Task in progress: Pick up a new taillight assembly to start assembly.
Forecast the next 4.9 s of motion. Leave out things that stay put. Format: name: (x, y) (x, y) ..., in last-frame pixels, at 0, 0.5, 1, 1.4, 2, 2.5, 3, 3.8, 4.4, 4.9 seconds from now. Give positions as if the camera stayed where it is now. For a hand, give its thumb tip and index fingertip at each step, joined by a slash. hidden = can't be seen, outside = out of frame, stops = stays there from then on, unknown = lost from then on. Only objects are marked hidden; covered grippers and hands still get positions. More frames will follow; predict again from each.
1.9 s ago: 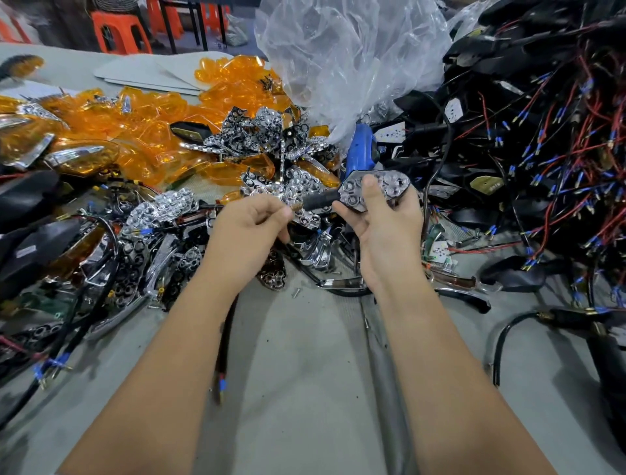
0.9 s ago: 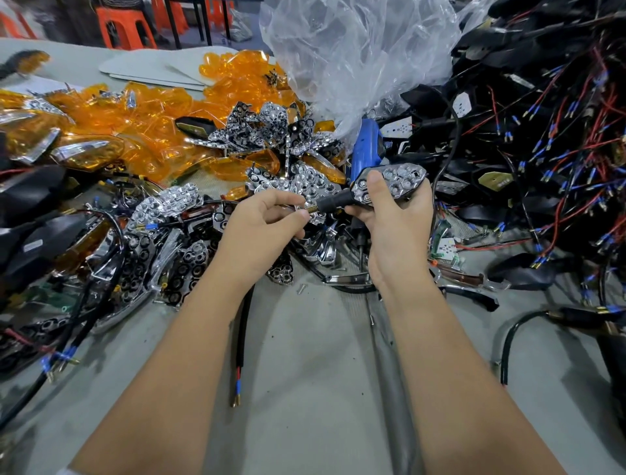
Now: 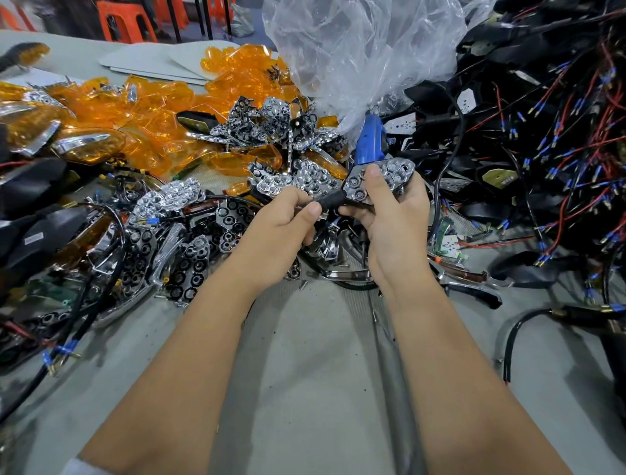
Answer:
black taillight base with cable: (360, 190) (364, 188) (378, 184) (343, 187) (281, 176) (266, 174) (270, 174) (265, 174) (268, 177) (281, 192)
chrome LED reflector plate: (379, 179) (382, 175) (396, 169) (350, 165) (269, 155) (247, 165) (249, 167) (244, 166) (248, 171) (268, 173)
left hand: (311, 204)/(315, 217) (307, 206)/(322, 218) (312, 226)/(318, 233) (303, 192)/(329, 188) (269, 157)/(284, 162) (270, 167)/(252, 155) (276, 169)/(252, 167) (272, 168)/(248, 173) (279, 176)/(258, 176) (273, 177)/(272, 157)
right hand: (369, 169)/(375, 163) (370, 165)/(378, 158) (375, 166)/(386, 152) (335, 170)/(347, 156) (313, 202)/(323, 205) (340, 204)/(344, 202) (350, 198)/(344, 202) (345, 193)/(342, 193) (346, 193)/(341, 194) (324, 211)/(316, 200)

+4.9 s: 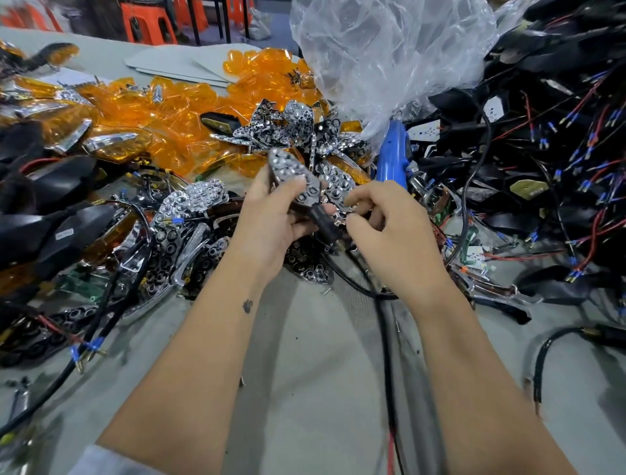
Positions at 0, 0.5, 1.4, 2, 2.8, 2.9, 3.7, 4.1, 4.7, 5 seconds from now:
black taillight base with cable: (305, 196) (327, 206) (325, 207) (329, 196) (346, 210) (345, 210) (332, 204) (331, 207) (332, 210) (337, 210)
chrome LED reflector plate: (293, 176) (329, 189) (368, 192) (380, 217) (393, 212) (391, 209) (366, 175) (353, 195) stops
white LED circuit board: hidden hidden (332, 194) (339, 196) (364, 196) (363, 194) (341, 180) (340, 178) hidden hidden
left hand: (298, 180)/(297, 161) (319, 170)/(348, 150) (318, 174)/(349, 162) (319, 192)/(334, 170) (340, 188)/(365, 169) (353, 199)/(366, 170) (329, 193)/(342, 174) (327, 191)/(341, 175) (319, 175)/(347, 178) (342, 188)/(347, 176)
right hand: (350, 216)/(341, 206) (335, 183)/(338, 137) (345, 177)/(333, 157) (355, 185)/(358, 181) (379, 168)/(387, 168) (377, 169)/(385, 167) (386, 165)/(391, 161) (366, 169)/(373, 157) (363, 170)/(373, 155) (365, 172)/(375, 152)

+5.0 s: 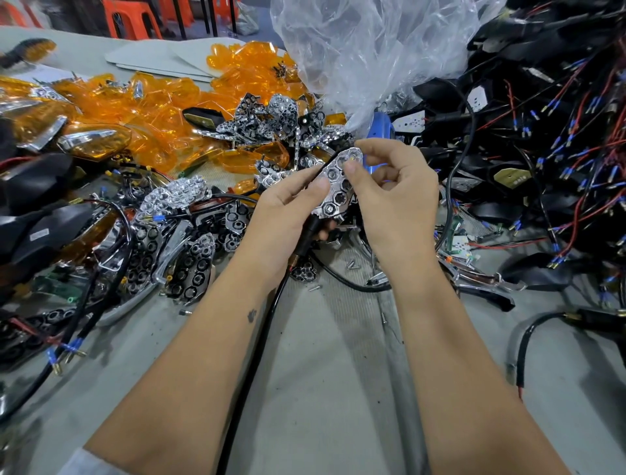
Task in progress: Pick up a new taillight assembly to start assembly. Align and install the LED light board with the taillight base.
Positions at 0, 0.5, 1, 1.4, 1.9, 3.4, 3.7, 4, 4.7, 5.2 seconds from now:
black taillight base with cable: (321, 203) (325, 201) (325, 205) (323, 207) (319, 198) (242, 164) (272, 171) (266, 191) (295, 288) (295, 288)
chrome LED reflector plate: (336, 183) (336, 182) (335, 185) (335, 191) (329, 178) (238, 145) (268, 150) (262, 167) hidden hidden
amber lens cover: (247, 158) (247, 158) (247, 158) (247, 158) (247, 158) (266, 150) (326, 129) (346, 151) (297, 166) (297, 169)
left hand: (324, 180)/(330, 168) (334, 186)/(339, 168) (340, 200)/(338, 156) (328, 180)/(337, 163) (314, 178)/(330, 170) (237, 149)/(228, 136) (267, 157)/(265, 157) (259, 167)/(250, 158) (310, 167)/(319, 147) (295, 177)/(311, 168)
right hand: (347, 164)/(356, 143) (350, 165)/(346, 153) (344, 154)/(329, 157) (345, 157)/(327, 168) (322, 180)/(314, 176) (283, 147)/(284, 161) (332, 152)/(329, 151) (352, 184)/(348, 184) (318, 211)/(317, 192) (448, 210)/(436, 193)

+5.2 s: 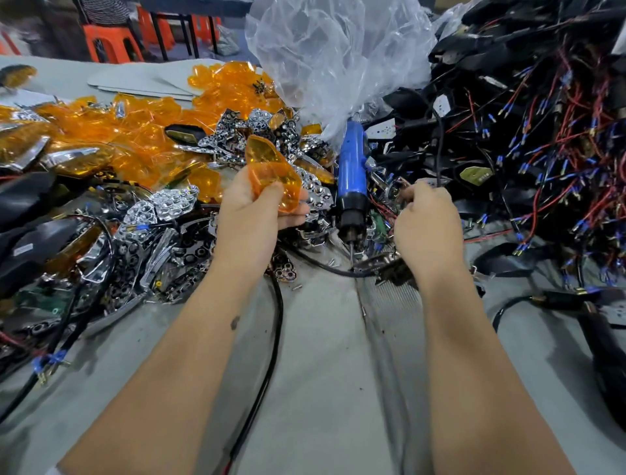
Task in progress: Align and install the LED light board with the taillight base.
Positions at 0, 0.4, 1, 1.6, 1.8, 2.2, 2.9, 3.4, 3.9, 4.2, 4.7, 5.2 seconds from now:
amber lens cover: (273, 174) (291, 185) (295, 187) (293, 187) (289, 186) (306, 187) (303, 181) (299, 183) (288, 187) (285, 212) (293, 193) (298, 178)
chrome trim strip: hidden (395, 181) (386, 190) (385, 177) (348, 173) (349, 170) (328, 169) (319, 173) (317, 170) (308, 179) (315, 173) (327, 171)
left hand: (274, 184)/(287, 174) (288, 192)/(303, 181) (291, 195)/(307, 183) (291, 196)/(307, 187) (287, 191)/(300, 189) (301, 185)/(318, 170) (298, 184)/(312, 164) (300, 182)/(316, 164) (279, 175)/(303, 167) (272, 170)/(315, 181) (272, 166)/(323, 186) (301, 180)/(313, 170)
right hand: (420, 208)/(408, 193) (407, 216)/(394, 201) (397, 201)/(388, 190) (390, 184)/(386, 179) (344, 179)/(336, 188) (346, 179)/(334, 181) (331, 182)/(323, 159) (324, 185)/(315, 167) (316, 183)/(312, 160) (307, 192)/(307, 161) (314, 187)/(313, 155) (336, 181)/(331, 164)

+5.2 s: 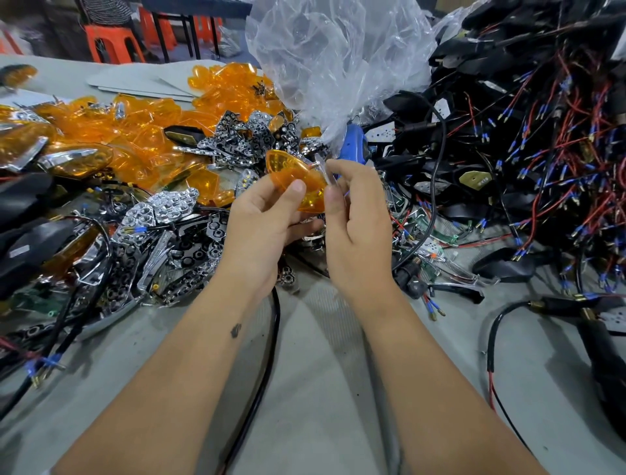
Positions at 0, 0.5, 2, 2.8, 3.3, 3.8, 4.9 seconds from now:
black taillight base with cable: (275, 296) (275, 296) (275, 296) (275, 296) (275, 296) (255, 210) (273, 203)
chrome LED reflector plate: hidden hidden hidden hidden (253, 197) (259, 193) (280, 185)
amber lens cover: (296, 181) (296, 181) (290, 176) (297, 183) (332, 172) (323, 177) (330, 170)
chrome trim strip: (326, 174) (319, 181) (294, 177) (302, 189) (343, 180) (334, 183) (342, 175)
left hand: (300, 183)/(312, 173) (311, 190)/(320, 174) (286, 167)/(292, 168) (307, 187)/(304, 174) (223, 181)/(228, 181) (273, 199)/(243, 191) (281, 188)/(275, 173)
right hand: (335, 185)/(330, 168) (324, 189)/(320, 170) (306, 191)/(299, 196) (290, 212)/(306, 164) (313, 190)/(317, 173) (304, 193)/(307, 179) (310, 179)/(311, 172)

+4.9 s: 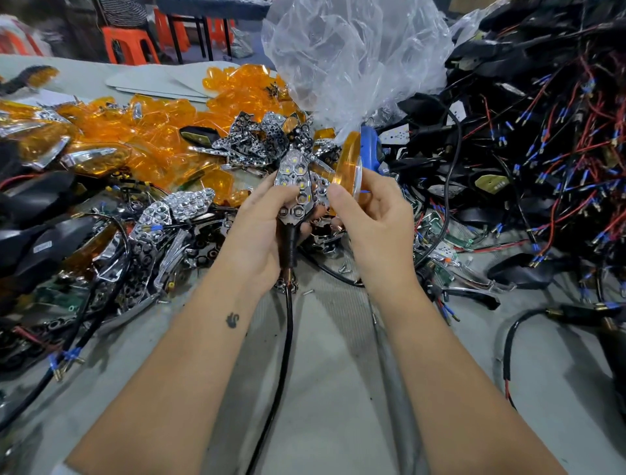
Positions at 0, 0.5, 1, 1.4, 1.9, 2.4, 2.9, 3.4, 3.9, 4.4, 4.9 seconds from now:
black taillight base with cable: (291, 204) (302, 205) (299, 200) (295, 201) (295, 211) (311, 204) (319, 213) (313, 206) (283, 225) (281, 225) (286, 217)
chrome LED reflector plate: (294, 186) (312, 187) hidden hidden hidden hidden hidden hidden hidden hidden hidden
amber lens cover: (346, 171) (333, 182) (316, 185) (311, 186) (310, 198) (325, 185) (327, 187) (328, 190) (294, 207) (291, 206) hidden
chrome trim strip: (358, 177) (344, 185) (327, 185) (320, 186) (321, 202) hidden hidden hidden hidden hidden hidden
left hand: (295, 189)/(289, 174) (297, 178)/(316, 174) (306, 183)/(320, 179) (309, 186)/(317, 178) (309, 186)/(319, 190) (288, 169)/(328, 176) (313, 180)/(332, 165) (296, 171)/(319, 156) (241, 169)/(265, 188) (242, 169)/(258, 195) (243, 165)/(288, 181)
right hand: (326, 180)/(327, 174) (319, 195)/(335, 158) (308, 201)/(316, 166) (307, 203)/(307, 161) (279, 230)/(287, 182) (299, 204)/(290, 174) (287, 216)/(304, 237) (285, 211)/(313, 226) (263, 217)/(329, 256) (271, 217)/(328, 255) (268, 217)/(279, 210)

